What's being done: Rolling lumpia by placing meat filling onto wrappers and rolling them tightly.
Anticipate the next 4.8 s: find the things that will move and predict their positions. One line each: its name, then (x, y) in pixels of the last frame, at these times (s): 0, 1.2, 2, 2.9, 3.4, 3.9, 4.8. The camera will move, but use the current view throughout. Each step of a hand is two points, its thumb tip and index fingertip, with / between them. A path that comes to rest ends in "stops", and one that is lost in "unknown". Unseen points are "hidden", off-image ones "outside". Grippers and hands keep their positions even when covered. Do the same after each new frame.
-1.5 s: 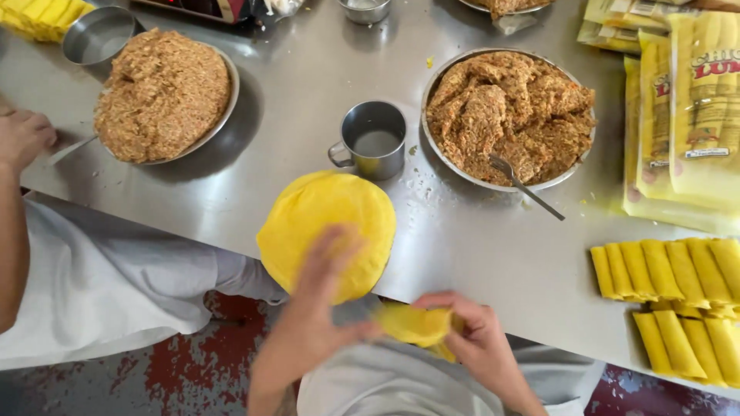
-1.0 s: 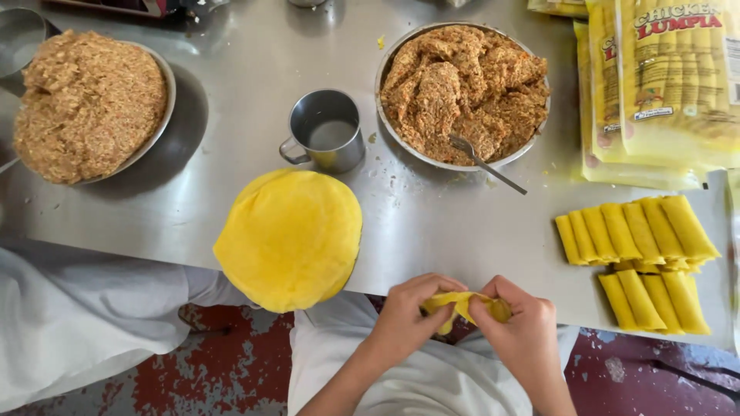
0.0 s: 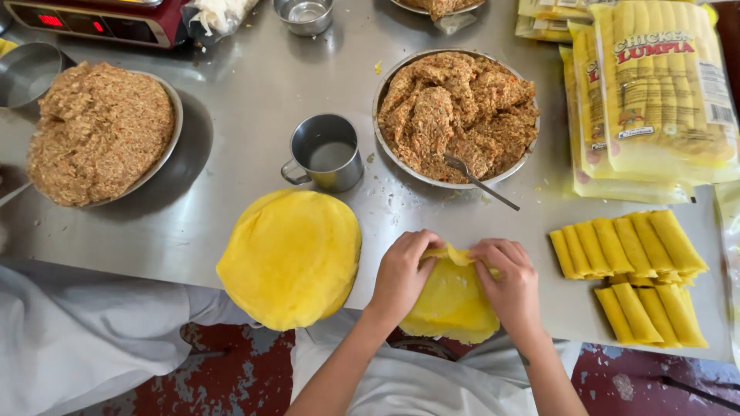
yellow lumpia wrapper (roll): (451, 296) (462, 299) (458, 292) (452, 279) (454, 281) (454, 281) (453, 275)
left hand: (435, 262)/(439, 247) (487, 282)/(491, 264) (441, 262)/(443, 248) (452, 274)/(441, 232) (449, 262)/(453, 234) (455, 289)/(438, 245) (473, 316)/(441, 254)
right hand: (476, 260)/(469, 257) (508, 280)/(509, 264) (510, 252)/(520, 226) (460, 273)/(463, 235) (370, 196)/(358, 165) (313, 148)/(328, 151) (480, 264)/(481, 222)

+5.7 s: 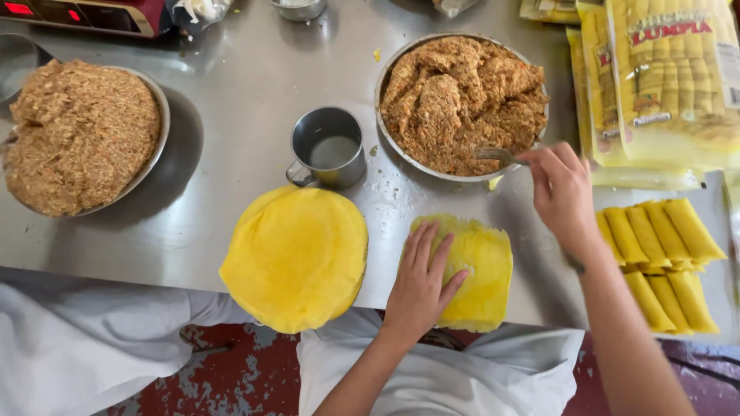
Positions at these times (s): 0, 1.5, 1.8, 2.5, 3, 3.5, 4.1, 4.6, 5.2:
yellow lumpia wrapper (roll): (462, 273) (462, 273) (462, 273) (447, 258) (447, 256) (443, 258) (454, 258) (445, 253) (447, 241)
metal fork: (511, 157) (476, 311) (483, 295) (482, 165) stops
small portion of meat filling: hidden (448, 309) (451, 311) (454, 278) hidden hidden hidden hidden hidden
left hand: (469, 271)/(451, 235) (412, 326)/(422, 278) (405, 330)/(422, 277) (453, 303)/(454, 269) (418, 281)/(422, 274) (425, 288)/(432, 274) (424, 286)/(419, 266) (449, 300)/(444, 262) (443, 264)/(450, 254)
right hand: (531, 166)/(517, 160) (488, 316)/(481, 308) (500, 309)/(491, 298) (459, 300)/(459, 262) (491, 290)/(472, 271) (469, 285)/(469, 280) (482, 288)/(500, 281) (453, 298)/(449, 282) (460, 261)/(452, 252)

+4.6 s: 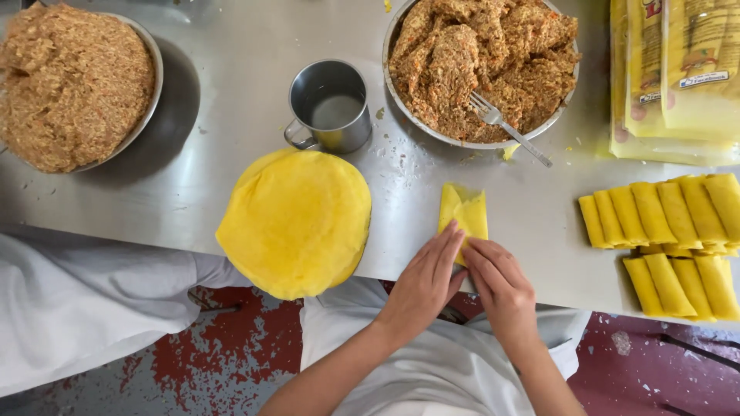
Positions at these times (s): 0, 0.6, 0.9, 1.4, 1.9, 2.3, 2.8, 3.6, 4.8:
yellow lumpia wrapper (roll): (462, 220) (465, 206) (467, 207) (467, 200) (466, 192) (470, 254) (472, 267) (519, 330) (643, 293)
left hand: (463, 270)/(460, 229) (459, 232)/(467, 222) (461, 226)/(462, 215) (448, 213)/(458, 196) (460, 196)/(466, 182) (462, 261)/(466, 249) (458, 269)/(464, 231) (496, 327)/(511, 313) (337, 252)/(316, 215)
right hand: (468, 268)/(464, 251) (477, 229)/(469, 219) (477, 228)/(483, 221) (486, 218)/(484, 208) (475, 198)/(466, 185) (484, 258)/(476, 242) (481, 287)/(468, 261) (520, 354)/(528, 308) (530, 274)/(544, 256)

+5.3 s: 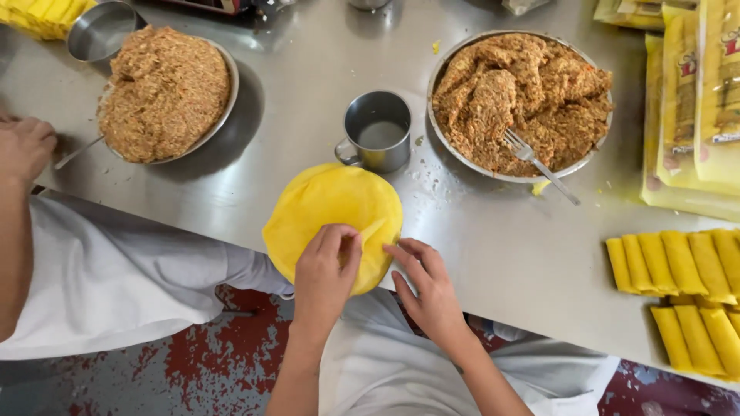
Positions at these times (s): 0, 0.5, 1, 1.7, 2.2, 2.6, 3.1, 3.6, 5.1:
thin yellow lumpia wrapper: (335, 229) (339, 235) (436, 274) (457, 308) (468, 324) (375, 276) (211, 303) (478, 254) (479, 257)
round yellow wrapper layers: hidden hidden hidden hidden hidden (526, 351) (402, 261) (336, 228) (336, 228)
left hand: (361, 238)/(357, 238) (353, 252)/(353, 247) (421, 253)/(408, 250) (477, 301)/(472, 284) (441, 266)/(435, 257) (347, 251)/(333, 242) (155, 278)/(159, 294) (443, 306)/(454, 293) (517, 314)/(522, 302)
right hand: (396, 272)/(384, 247) (379, 252)/(405, 207) (477, 299)/(511, 251) (488, 299)/(492, 295) (538, 329)/(516, 292) (578, 338)/(569, 343) (451, 259)/(442, 257) (579, 284)/(520, 270) (523, 320)/(527, 305)

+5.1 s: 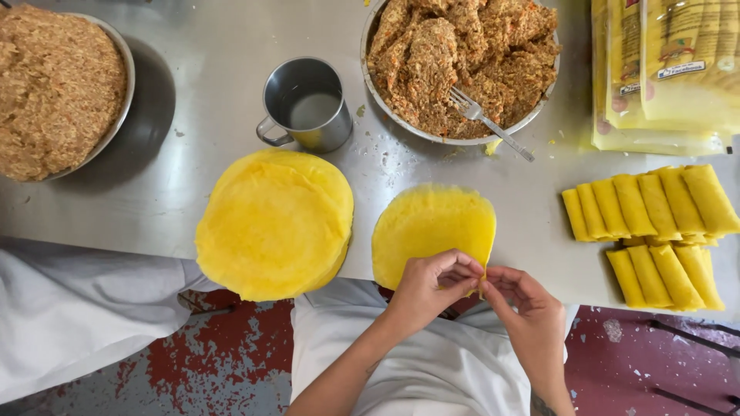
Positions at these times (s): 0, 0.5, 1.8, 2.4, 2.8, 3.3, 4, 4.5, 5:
thin yellow lumpia wrapper: (434, 235) (430, 235) (430, 239) (439, 236) (456, 248) (460, 270) (187, 326) (407, 290) (463, 253)
round yellow lumpia wrapper: hidden hidden hidden hidden hidden hidden (321, 234) (293, 227) (293, 227)
left hand: (476, 288)/(480, 275) (477, 285)/(477, 281) (419, 263)/(434, 234) (422, 241)/(399, 206) (425, 218)/(426, 211) (459, 234)/(448, 234) (131, 356)/(107, 338) (377, 333)/(349, 252) (404, 241)/(413, 218)
right hand: (484, 291)/(486, 275) (488, 288)/(490, 272) (494, 279)/(491, 266) (490, 262)/(491, 223) (508, 240)/(500, 214) (493, 242)/(486, 231) (366, 244)/(371, 189) (447, 313)/(438, 304) (494, 231)/(496, 226)

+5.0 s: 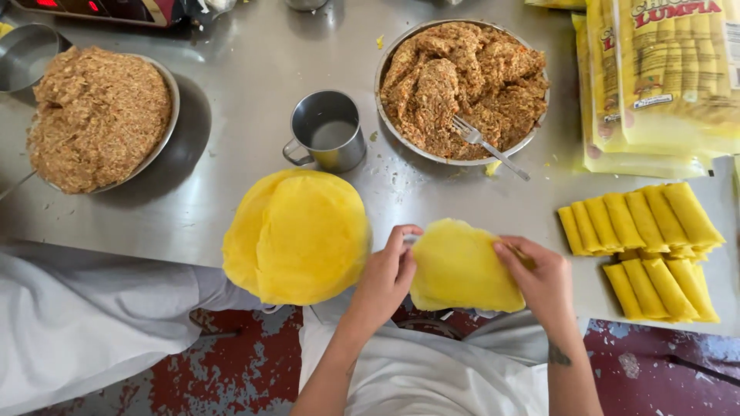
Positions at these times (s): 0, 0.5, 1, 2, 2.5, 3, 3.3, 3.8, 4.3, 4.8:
metal fork: (489, 147) (489, 147) (489, 147) (489, 147) (489, 147) (489, 147) (489, 147) (493, 104) (477, 133) (488, 157)
thin yellow lumpia wrapper: (465, 268) (450, 256) (454, 257) (460, 261) stops
left hand: (410, 254)/(418, 232) (462, 246)/(473, 227) (469, 261)/(456, 214) (464, 264)/(462, 232) (462, 298)/(432, 240) (459, 297)/(418, 242) (454, 290)/(419, 241) (471, 261)/(442, 209) (470, 262)/(459, 224) (470, 265)/(459, 228)
right hand: (494, 248)/(496, 244) (480, 245)/(478, 230) (474, 266)/(477, 225) (305, 149)/(323, 138) (462, 187)/(446, 174) (450, 235)/(433, 203) (453, 225)/(438, 194) (518, 109)/(519, 113) (500, 146)/(489, 139) (489, 164)/(487, 162)

